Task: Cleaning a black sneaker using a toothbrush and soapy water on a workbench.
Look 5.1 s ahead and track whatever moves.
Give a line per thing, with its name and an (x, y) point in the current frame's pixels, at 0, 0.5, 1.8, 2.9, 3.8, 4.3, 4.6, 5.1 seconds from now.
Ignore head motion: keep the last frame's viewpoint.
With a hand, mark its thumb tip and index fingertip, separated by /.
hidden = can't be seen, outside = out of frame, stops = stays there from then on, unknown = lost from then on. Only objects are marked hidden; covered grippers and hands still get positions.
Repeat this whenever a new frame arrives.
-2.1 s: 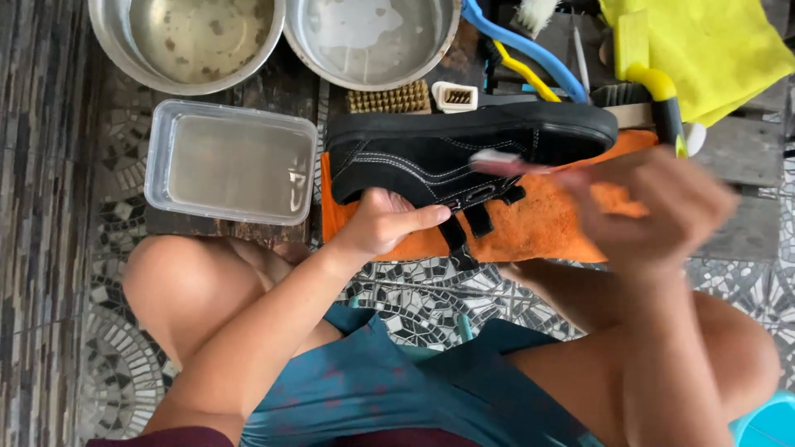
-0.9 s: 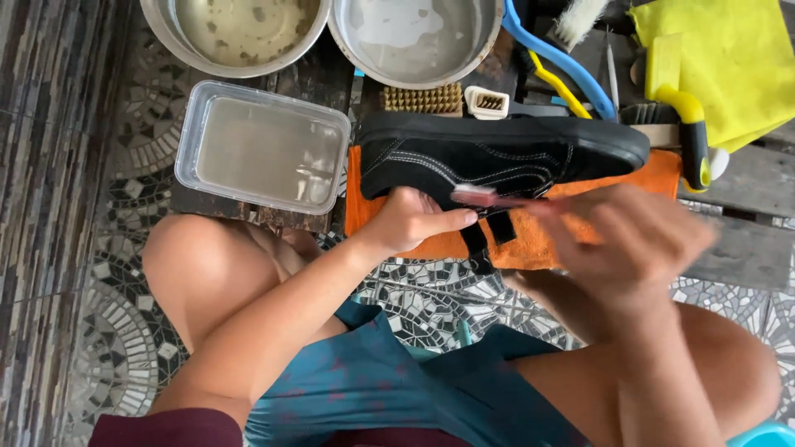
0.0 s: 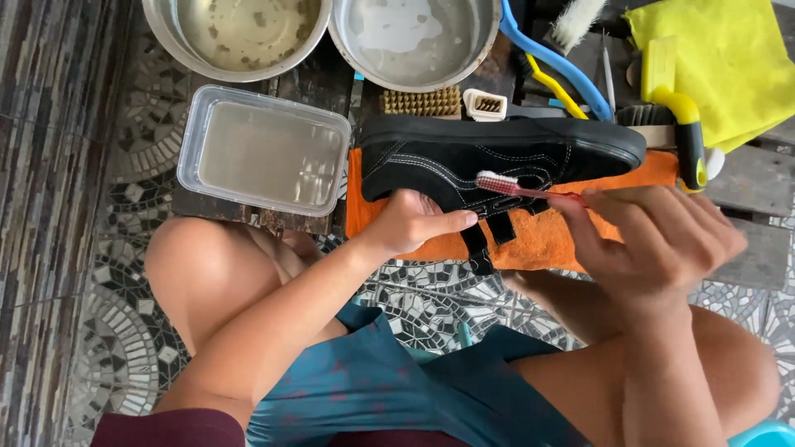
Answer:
black sneaker: (494, 159) (495, 159) (498, 162) (507, 200) (484, 265) stops
red toothbrush: (559, 197) (669, 159) (648, 157) (590, 61) (501, 39) (575, 71) (661, 163) (711, 146)
left hand: (470, 223)/(408, 234) (470, 222)/(407, 225) (469, 226)/(407, 232) (464, 237)/(481, 192) (448, 250)/(496, 218) (446, 232)/(484, 152) (442, 229)/(467, 149) (433, 218)/(477, 149)
right hand: (546, 185)/(591, 210) (684, 138)/(706, 169) (681, 150)/(692, 177) (620, 66)/(612, 50) (559, 35)/(519, 44) (625, 77)/(594, 73) (663, 166)/(678, 166) (717, 139)/(712, 141)

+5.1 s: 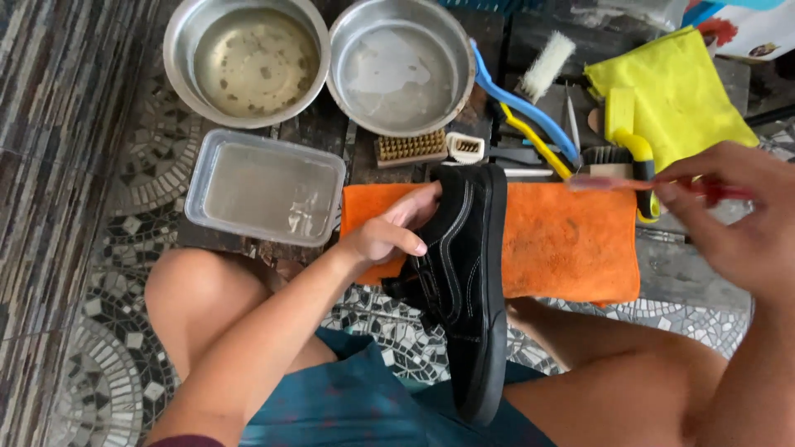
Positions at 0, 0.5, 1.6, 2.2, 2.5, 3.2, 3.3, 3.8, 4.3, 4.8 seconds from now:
red toothbrush: (658, 185) (543, 219) (532, 213) (530, 207) (527, 208) (528, 210) (518, 228) (506, 233) (522, 216) (540, 192)
left hand: (420, 247)/(459, 185) (441, 230)/(474, 193) (448, 262)/(466, 182) (449, 262)/(469, 184) (449, 263)/(471, 185) (450, 265)/(470, 185) (447, 265)/(464, 183) (450, 267)/(470, 187) (449, 264)/(465, 178) (448, 264)/(461, 180)
right hand: (662, 179)/(659, 181) (525, 220)/(545, 219) (520, 212)/(540, 207) (515, 207)/(542, 206) (514, 207)/(534, 202) (520, 205)/(546, 209) (496, 233)/(526, 222) (488, 238)/(522, 228) (509, 219)/(546, 221) (527, 190)/(559, 186)

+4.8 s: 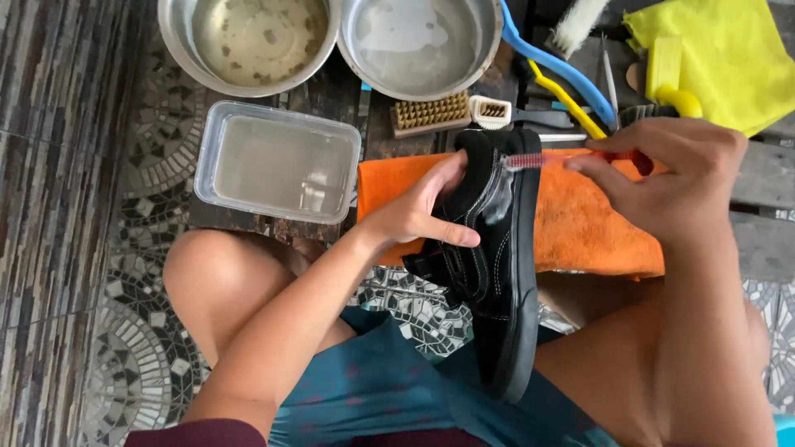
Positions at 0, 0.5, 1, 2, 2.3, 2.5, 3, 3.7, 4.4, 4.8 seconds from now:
red toothbrush: (578, 158) (573, 179) (551, 200) (555, 149) (557, 148) (524, 196) (542, 166) (543, 207) (558, 219) (564, 190)
left hand: (475, 240)/(486, 148) (474, 240)/(491, 153) (475, 242)/(489, 147) (476, 237)/(493, 146) (475, 241)/(482, 148) (478, 241)/(496, 157) (479, 241)/(499, 164) (479, 242)/(503, 153) (469, 227)/(492, 147) (470, 221)/(493, 140)
right hand: (563, 156)/(600, 151) (557, 186)/(580, 169) (539, 211)/(564, 195) (533, 157)/(568, 143) (536, 145)/(573, 141) (506, 203)/(535, 192) (522, 165)/(562, 158) (527, 210)/(540, 203) (548, 221)/(571, 205) (545, 196)/(581, 185)

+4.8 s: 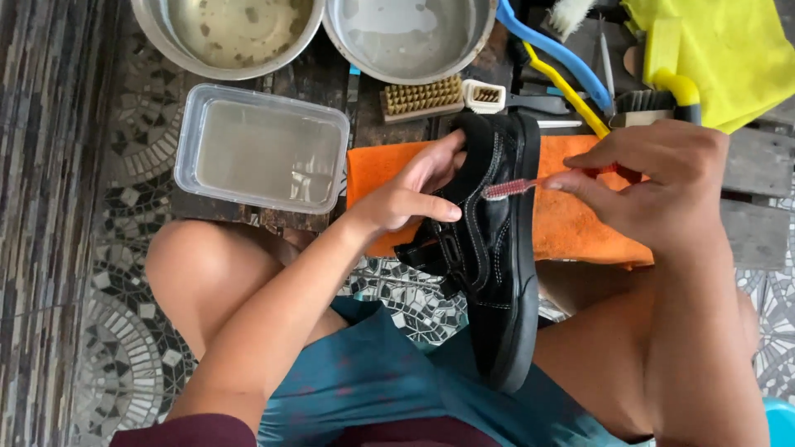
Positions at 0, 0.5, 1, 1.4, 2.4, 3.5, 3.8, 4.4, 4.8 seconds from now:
red toothbrush: (559, 179) (548, 215) (552, 213) (544, 222) (537, 218) (540, 210) (548, 194) (546, 203) (532, 228)
right hand: (539, 185)/(576, 173) (525, 226)/(542, 208) (532, 242)/(560, 206) (529, 262)/(549, 221) (522, 253)/(542, 213) (515, 243)/(549, 202) (522, 232)/(557, 192) (518, 232)/(557, 193) (515, 264)/(542, 222)

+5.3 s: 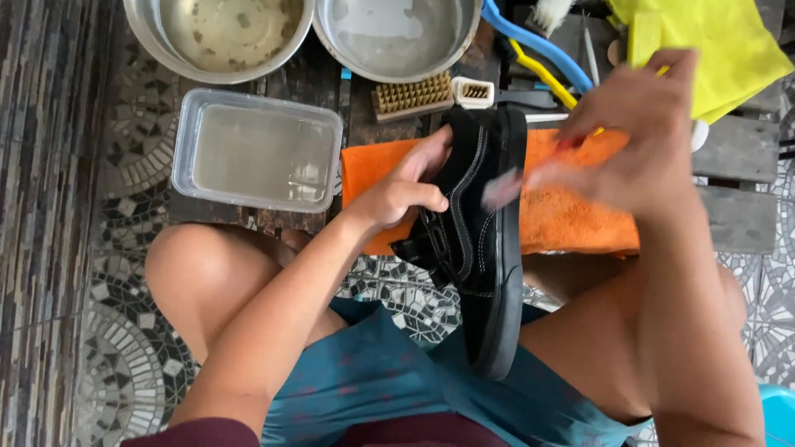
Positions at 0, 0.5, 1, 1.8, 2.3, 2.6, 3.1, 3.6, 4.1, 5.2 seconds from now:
red toothbrush: (548, 158) (537, 165) (554, 133) (543, 164) (532, 215) (545, 186) (544, 189) (550, 191) (563, 159) (563, 189)
left hand: (449, 201)/(477, 122) (448, 202)/(477, 124) (449, 203)/(478, 125) (454, 203)/(487, 132) (451, 201)/(481, 123) (449, 201)/(471, 124) (449, 200)/(475, 123) (448, 201)/(476, 124) (447, 199)/(460, 126) (449, 199)/(462, 123)
right hand: (515, 185)/(563, 156) (509, 186)/(545, 159) (516, 162)/(570, 139) (532, 164)/(554, 170) (526, 220)/(530, 213) (538, 187)/(543, 187) (532, 187)/(542, 189) (537, 194)/(550, 190) (553, 163)/(573, 140) (551, 189)/(575, 176)

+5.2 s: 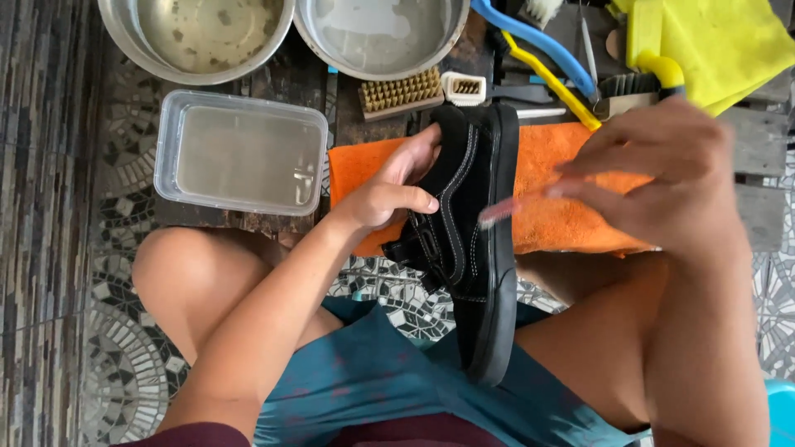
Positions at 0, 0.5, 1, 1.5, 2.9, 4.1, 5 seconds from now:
red toothbrush: (550, 191) (544, 213) (541, 224) (556, 156) (601, 141) (541, 130) (544, 114)
left hand: (436, 201)/(449, 121) (435, 201)/(457, 122) (436, 200)/(461, 119) (439, 201)/(466, 122) (436, 200)/(473, 129) (438, 192)/(471, 114) (436, 189)/(475, 121)
right hand: (537, 192)/(563, 177) (535, 209)/(548, 202) (529, 229)/(541, 212) (545, 154)/(572, 143) (588, 135)/(607, 137) (529, 133)/(549, 128) (532, 85)/(555, 96)

